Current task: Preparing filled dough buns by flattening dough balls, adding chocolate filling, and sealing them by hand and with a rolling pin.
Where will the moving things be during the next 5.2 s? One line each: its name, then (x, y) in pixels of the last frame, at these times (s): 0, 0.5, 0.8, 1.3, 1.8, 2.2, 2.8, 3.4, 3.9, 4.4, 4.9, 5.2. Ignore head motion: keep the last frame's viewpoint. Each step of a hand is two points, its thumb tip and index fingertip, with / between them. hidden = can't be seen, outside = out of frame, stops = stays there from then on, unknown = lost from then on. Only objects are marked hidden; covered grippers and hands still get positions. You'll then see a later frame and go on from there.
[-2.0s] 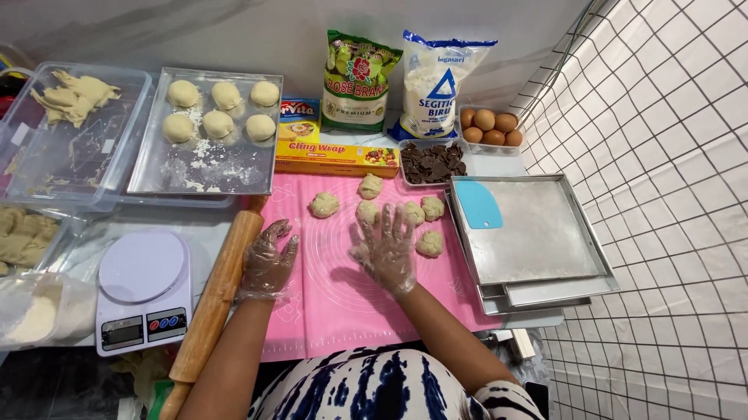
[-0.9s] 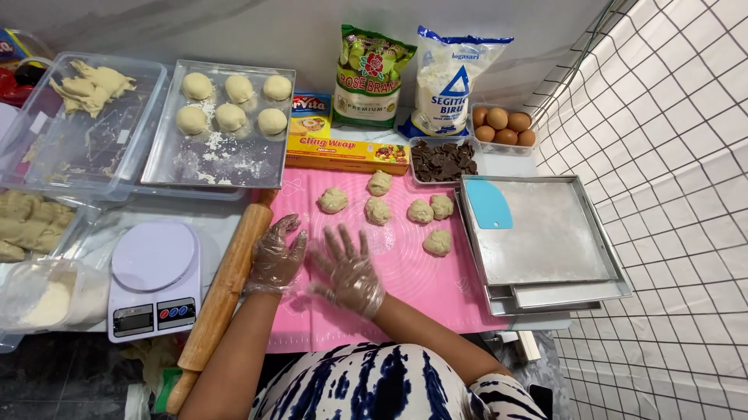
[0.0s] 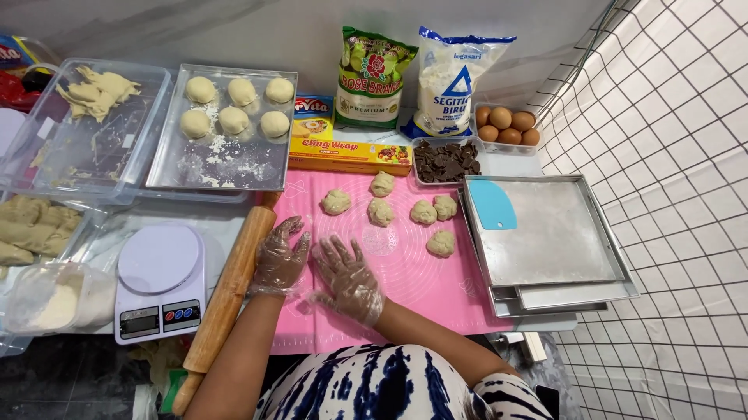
pale dough piece: hidden hidden hidden (373, 259) (378, 257) (382, 255) (381, 263) (379, 274) stops
wooden rolling pin: (230, 288) (230, 288) (230, 288) (230, 288) (230, 288) (230, 288) (230, 288) (230, 288) (229, 289) (273, 306) (362, 261) (361, 255)
left hand: (308, 235)/(302, 221) (308, 236)/(302, 220) (307, 235)/(300, 219) (308, 235)/(302, 220) (308, 235)/(303, 221) (309, 237)/(303, 221) (309, 236)/(303, 221) (281, 251)/(267, 235) (263, 289)/(228, 263) (297, 331)/(281, 285) (368, 280)/(358, 259) (369, 274)/(359, 252)
right hand: (310, 290)/(313, 246) (358, 247)/(374, 209) (309, 286)/(311, 239) (361, 257)/(374, 219) (328, 305)/(333, 255) (380, 245)/(389, 208) (345, 288)/(349, 247) (388, 272)/(371, 228) (499, 281)/(489, 236) (484, 300)/(468, 261) (393, 269)/(396, 237) (385, 271)/(391, 241)

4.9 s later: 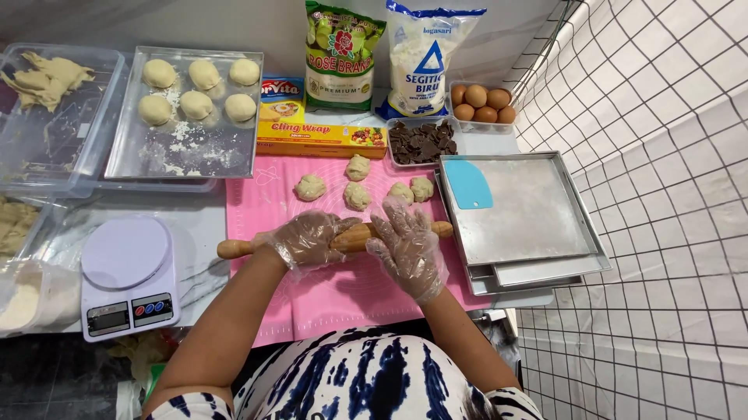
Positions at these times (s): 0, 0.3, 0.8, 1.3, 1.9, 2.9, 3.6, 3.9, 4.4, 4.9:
wooden rolling pin: (337, 239) (337, 234) (332, 250) (330, 274) (330, 253) (331, 257) (330, 280) (330, 256) (331, 233) (331, 268)
left hand: (346, 259)/(336, 239) (347, 253)/(337, 233) (352, 271)/(347, 231) (340, 304)/(339, 270) (339, 250)/(336, 211) (346, 266)/(339, 226) (341, 306)/(337, 263) (339, 250)/(327, 209) (340, 198)/(326, 186) (349, 280)/(334, 235)
right hand: (368, 245)/(369, 213) (361, 249)/(366, 219) (362, 273)/(366, 242) (361, 292)/(366, 265) (352, 262)/(361, 226) (351, 285)/(366, 236) (371, 305)/(372, 277) (362, 267)/(366, 235) (359, 226)/(367, 185) (362, 300)/(368, 254)

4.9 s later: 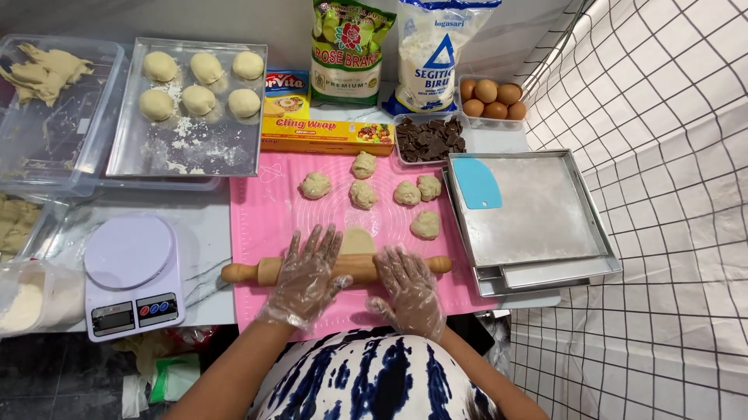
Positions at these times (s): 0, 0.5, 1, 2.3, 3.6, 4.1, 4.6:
wooden rolling pin: (337, 270) (335, 272) (335, 229) (334, 265) (332, 270) (330, 265) (328, 228)
left hand: (355, 281)/(340, 236) (349, 281)/(338, 237) (345, 187)/(326, 146) (346, 276)/(326, 228) (349, 291)/(326, 239) (342, 277)/(322, 230) (321, 164)/(293, 142)
right hand: (367, 302)/(374, 256) (375, 297)/(378, 261) (364, 208)/(370, 171) (365, 291)/(371, 247) (361, 305)/(372, 253) (362, 284)/(370, 243) (352, 208)/(363, 167)

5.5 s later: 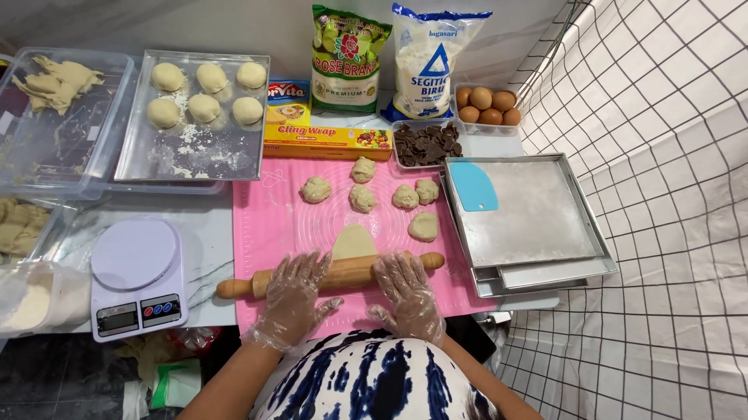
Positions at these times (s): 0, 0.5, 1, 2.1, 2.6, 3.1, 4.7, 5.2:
wooden rolling pin: (332, 275) (324, 283) (247, 270) (227, 254) stops
left hand: (340, 305)/(330, 254) (306, 311)/(305, 281) (228, 323)/(243, 300) (240, 272)/(223, 241) (220, 274)/(217, 249) (202, 266)/(219, 248) (244, 277)/(223, 248) (238, 282)/(220, 254)
right hand: (367, 308)/(375, 262) (404, 294)/(407, 262) (410, 273)/(413, 245) (473, 136)/(471, 136) (453, 147)/(450, 139) (449, 145)/(453, 137) (352, 261)/(354, 266) (358, 251)/(354, 247)

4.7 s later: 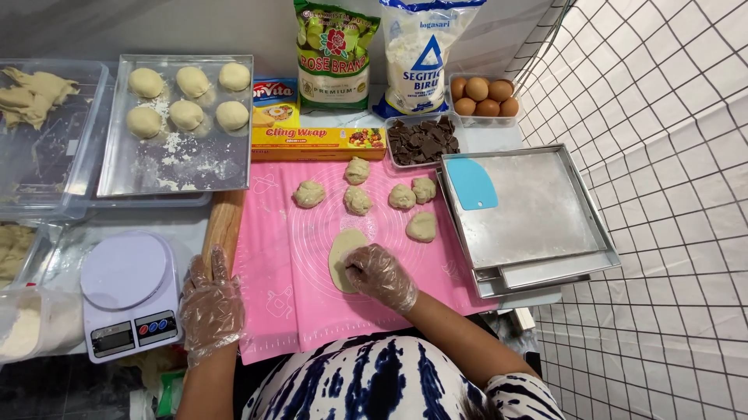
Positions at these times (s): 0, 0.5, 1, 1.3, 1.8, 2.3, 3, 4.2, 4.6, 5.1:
small bunch of dark chocolate pieces: (352, 270) (351, 260) (351, 261) (348, 260) (345, 255) (345, 255) (345, 255) hidden hidden hidden
left hand: (237, 283)/(214, 255) (232, 288)/(211, 261) (235, 284)/(217, 261) (236, 281)/(218, 257) (237, 281)/(218, 258) (299, 284)/(277, 243) (350, 298)/(333, 247) (352, 291)/(342, 250) (342, 278)/(336, 261) (348, 275)/(343, 258)
right hand: (346, 263)/(349, 269) (352, 252)/(348, 249) (357, 271)/(352, 253) (347, 274)/(344, 260) (354, 291)/(356, 280) (363, 267)/(359, 264) (353, 253)/(353, 246) (342, 247)/(347, 256) (343, 283)/(346, 277) (365, 276)/(364, 248)

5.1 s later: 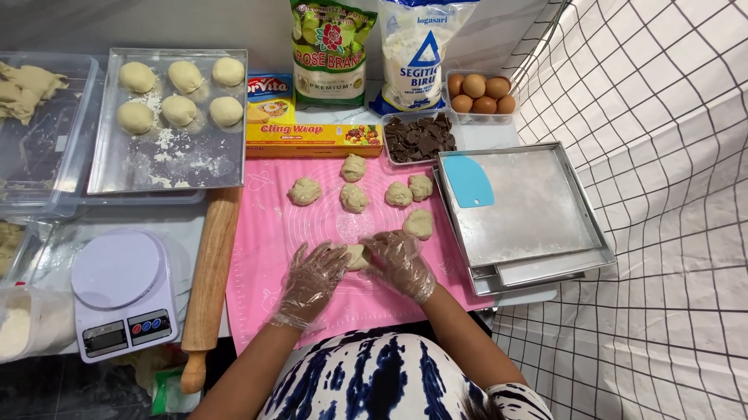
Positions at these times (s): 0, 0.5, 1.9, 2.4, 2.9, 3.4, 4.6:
pale dough piece: (355, 258) (354, 260) (335, 261) (338, 262) (341, 260) (347, 257) (348, 263)
left hand: (345, 272)/(340, 255) (347, 272)/(344, 256) (335, 272)/(324, 243) (312, 263)/(307, 244) (322, 261)/(334, 242) (306, 272)/(316, 260) (350, 262)/(338, 250)
right hand: (362, 273)/(362, 245) (363, 260)/(366, 254) (343, 255)/(329, 249) (334, 270)/(333, 255) (348, 268)/(350, 256) (368, 264)/(368, 241) (354, 264)/(352, 251)

